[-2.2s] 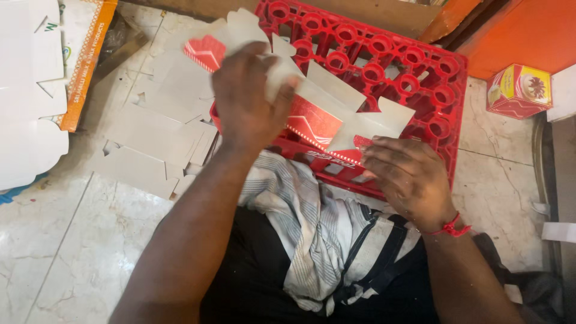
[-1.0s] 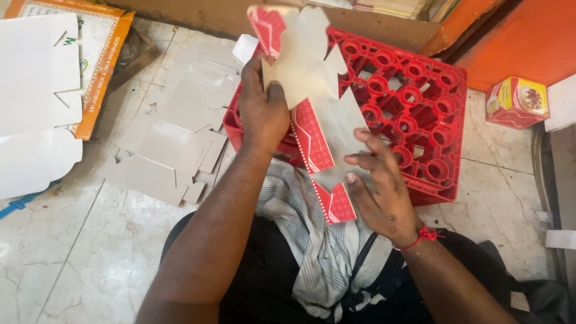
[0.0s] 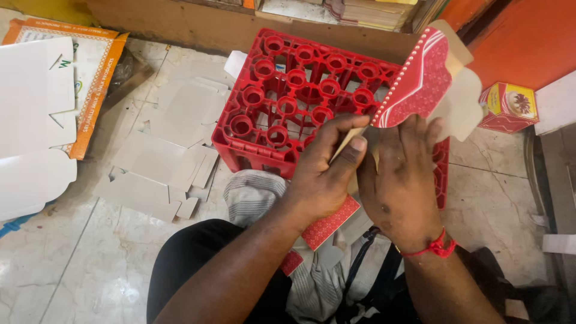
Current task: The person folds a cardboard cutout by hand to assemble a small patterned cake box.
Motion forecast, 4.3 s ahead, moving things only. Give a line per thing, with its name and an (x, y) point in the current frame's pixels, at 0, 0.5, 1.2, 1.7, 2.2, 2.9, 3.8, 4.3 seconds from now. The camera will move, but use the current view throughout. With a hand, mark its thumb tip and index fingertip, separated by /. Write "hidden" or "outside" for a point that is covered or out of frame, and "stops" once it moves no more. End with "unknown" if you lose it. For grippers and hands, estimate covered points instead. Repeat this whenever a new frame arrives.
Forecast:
red and yellow patterned cardboard cake box: (387, 140) (376, 153) (393, 135) (398, 136) (376, 135) (409, 108) (314, 115) (328, 115)
left hand: (363, 146)/(365, 120) (382, 192)/(389, 136) (346, 157)/(342, 113) (347, 169)/(350, 124) (351, 168)/(347, 117) (334, 145)/(319, 94) (345, 160)/(341, 131) (350, 157)/(343, 147)
right hand: (360, 159)/(377, 130) (417, 154)/(418, 144) (472, 110)/(469, 111) (420, 121)/(460, 80) (418, 150)/(432, 134) (479, 106)/(485, 89) (382, 167)/(367, 155) (384, 135)/(397, 124)

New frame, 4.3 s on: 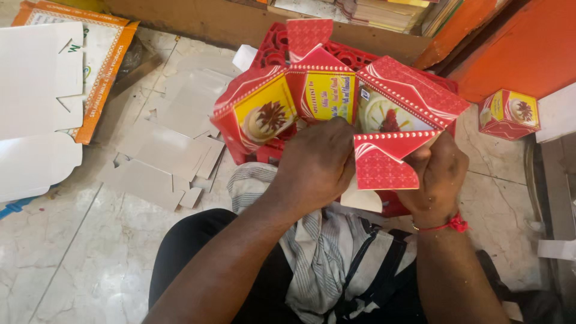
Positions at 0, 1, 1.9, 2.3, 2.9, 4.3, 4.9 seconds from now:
red and yellow patterned cardboard cake box: (342, 112) (341, 116) (334, 109) (342, 124) (344, 138) (347, 176) (355, 185)
left hand: (362, 156)/(355, 146) (304, 96)/(273, 63) (360, 146)/(358, 115) (366, 167)/(360, 135) (353, 195)/(344, 173) (324, 122)/(317, 119) (353, 149)/(353, 145)
right hand: (398, 135)/(411, 125) (399, 142)/(393, 123) (403, 142)/(409, 137) (394, 151)/(400, 149) (401, 130)/(439, 99) (387, 153)/(386, 147) (380, 160)/(380, 160)

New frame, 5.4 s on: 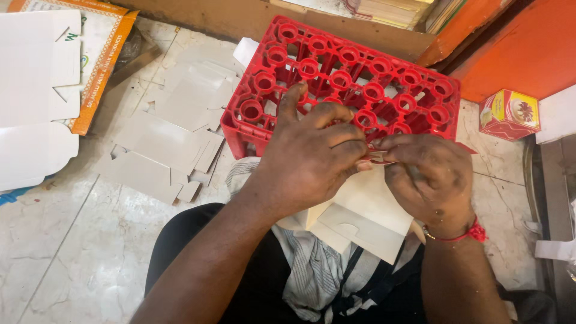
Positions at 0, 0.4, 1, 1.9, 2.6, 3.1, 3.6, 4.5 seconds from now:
red and yellow patterned cardboard cake box: (360, 198) (325, 86) (330, 80) (409, 80) (400, 85) (391, 86) (389, 121) (337, 81)
left hand: (367, 169)/(357, 155) (399, 181)/(376, 146) (364, 138)/(362, 126) (341, 124)/(334, 115) (338, 135)/(345, 125) (354, 141)/(348, 115) (327, 120)/(328, 108) (325, 125)/(307, 91)
right hand: (390, 158)/(393, 155) (414, 136)/(421, 131) (377, 160)/(417, 100) (439, 111)/(425, 111) (370, 129)/(386, 118) (363, 132)/(386, 115) (434, 150)/(410, 109) (383, 148)/(405, 113)

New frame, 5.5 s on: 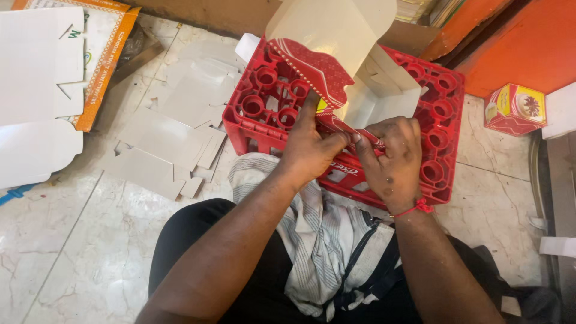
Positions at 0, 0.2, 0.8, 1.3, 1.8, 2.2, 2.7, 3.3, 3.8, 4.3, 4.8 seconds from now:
red and yellow patterned cardboard cake box: (356, 86) (357, 86) (336, 95) (365, 81) (346, 89) (369, 91) (371, 89) (373, 121) (387, 124) (388, 128) (377, 133)
left hand: (348, 136)/(312, 86) (352, 137)/(318, 92) (311, 98)/(295, 92) (354, 129)/(325, 93) (314, 95)/(279, 76) (355, 126)/(329, 73) (354, 136)/(349, 85) (342, 124)/(342, 85) (357, 129)/(355, 97) (356, 129)/(357, 110) (350, 115)/(342, 106)
right hand: (360, 135)/(369, 132) (360, 138)/(371, 123) (362, 131)/(414, 95) (378, 118)/(414, 91) (355, 135)/(402, 94) (366, 133)/(414, 91) (358, 136)/(406, 90) (406, 129)/(414, 90) (425, 131)/(415, 88) (421, 132)/(413, 97) (409, 140)/(411, 99)

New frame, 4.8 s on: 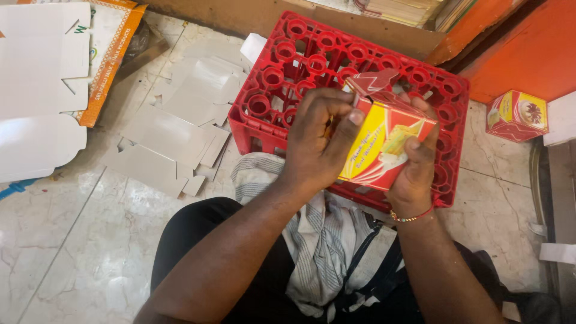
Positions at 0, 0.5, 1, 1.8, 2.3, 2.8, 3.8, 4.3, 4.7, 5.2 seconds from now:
red and yellow patterned cardboard cake box: (383, 135) (386, 134) (352, 142) (354, 147) (350, 152) (367, 135) (351, 118) (350, 116) (354, 110) (354, 109)
left hand: (357, 116)/(349, 107) (348, 129)/(347, 123) (350, 127)/(340, 89) (354, 132)/(345, 86) (351, 143)/(347, 85) (320, 94)/(333, 88) (348, 150)/(358, 120) (351, 147)/(354, 121) (351, 141)/(344, 93) (341, 142)/(342, 96)
right hand: (415, 143)/(417, 103) (412, 155)/(424, 106) (348, 194)/(381, 148) (352, 203)/(388, 146) (349, 208)/(385, 153) (378, 179)/(413, 123) (378, 141)/(381, 123) (370, 144)/(376, 124) (377, 134)/(377, 117) (368, 139)/(376, 114)

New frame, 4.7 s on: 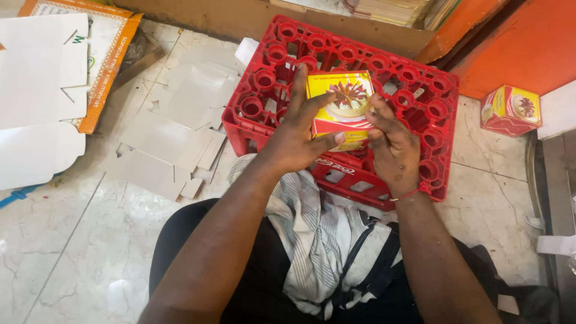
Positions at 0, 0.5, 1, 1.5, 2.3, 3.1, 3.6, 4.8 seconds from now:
red and yellow patterned cardboard cake box: (342, 108) (338, 105) (356, 109) (467, 70) (455, 86) (461, 77) (412, 100) (412, 100)
left hand: (341, 138)/(333, 92) (332, 140)/(331, 95) (341, 142)/(342, 110) (327, 158)/(318, 116) (273, 195)/(263, 169) (275, 195)/(267, 164) (258, 116)/(254, 105) (202, 166)/(200, 137)
right hand: (367, 131)/(366, 115) (359, 137)/(366, 112) (361, 154)/(380, 102) (440, 114)/(491, 85) (449, 101)/(481, 89) (462, 92)/(501, 85) (404, 72)/(415, 58) (300, 140)/(308, 119)

